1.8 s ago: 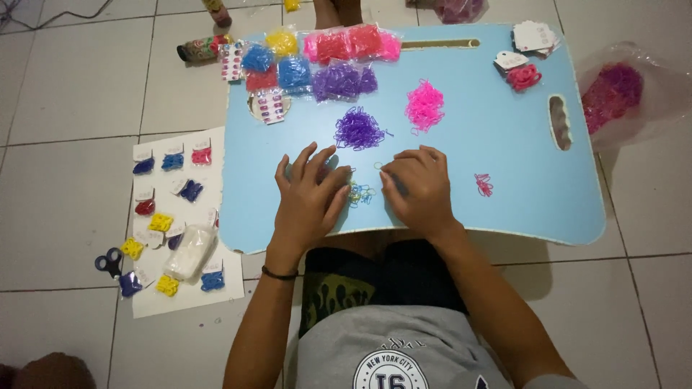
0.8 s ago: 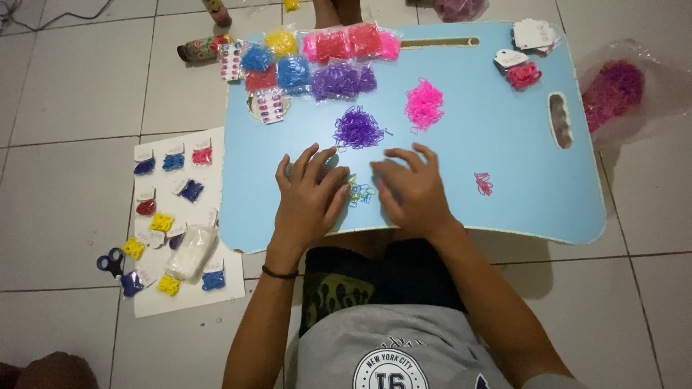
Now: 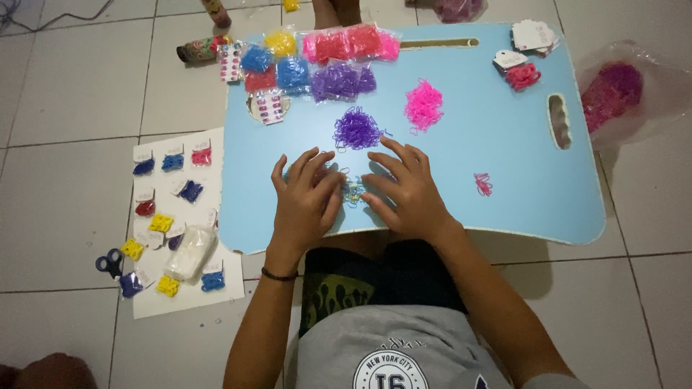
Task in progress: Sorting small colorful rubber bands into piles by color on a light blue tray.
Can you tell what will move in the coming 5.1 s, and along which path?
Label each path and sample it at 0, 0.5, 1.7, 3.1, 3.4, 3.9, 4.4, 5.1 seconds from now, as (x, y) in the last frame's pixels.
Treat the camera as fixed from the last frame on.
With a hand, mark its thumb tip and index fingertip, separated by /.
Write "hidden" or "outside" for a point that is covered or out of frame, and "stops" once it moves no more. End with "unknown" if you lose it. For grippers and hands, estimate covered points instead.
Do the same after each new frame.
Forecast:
left hand: (341, 187)/(345, 177) (338, 192)/(346, 181) (344, 197)/(357, 182) (340, 197)/(352, 188) (339, 196)/(351, 184) (340, 194)/(351, 183) (345, 198)/(359, 179) (342, 199)/(351, 184)
right hand: (362, 194)/(364, 182) (363, 186)/(375, 174) (362, 197)/(367, 190) (368, 189)/(366, 183) (360, 197)/(360, 185) (361, 195)/(360, 184) (363, 192)/(364, 180) (366, 186)/(366, 178)

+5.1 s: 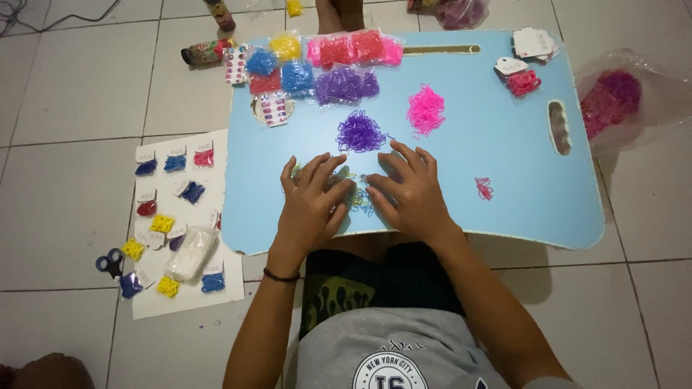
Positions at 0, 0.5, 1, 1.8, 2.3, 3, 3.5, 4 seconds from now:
small bunch of red rubber bands: hidden hidden hidden (389, 176) hidden hidden (476, 185) (476, 185)
right hand: (368, 188)/(368, 180) (369, 189)/(369, 181) (365, 191)/(366, 181) (394, 170)/(387, 165) (390, 193)/(375, 188) (460, 199)/(452, 187) (367, 208)/(367, 170) (364, 195)/(359, 185)

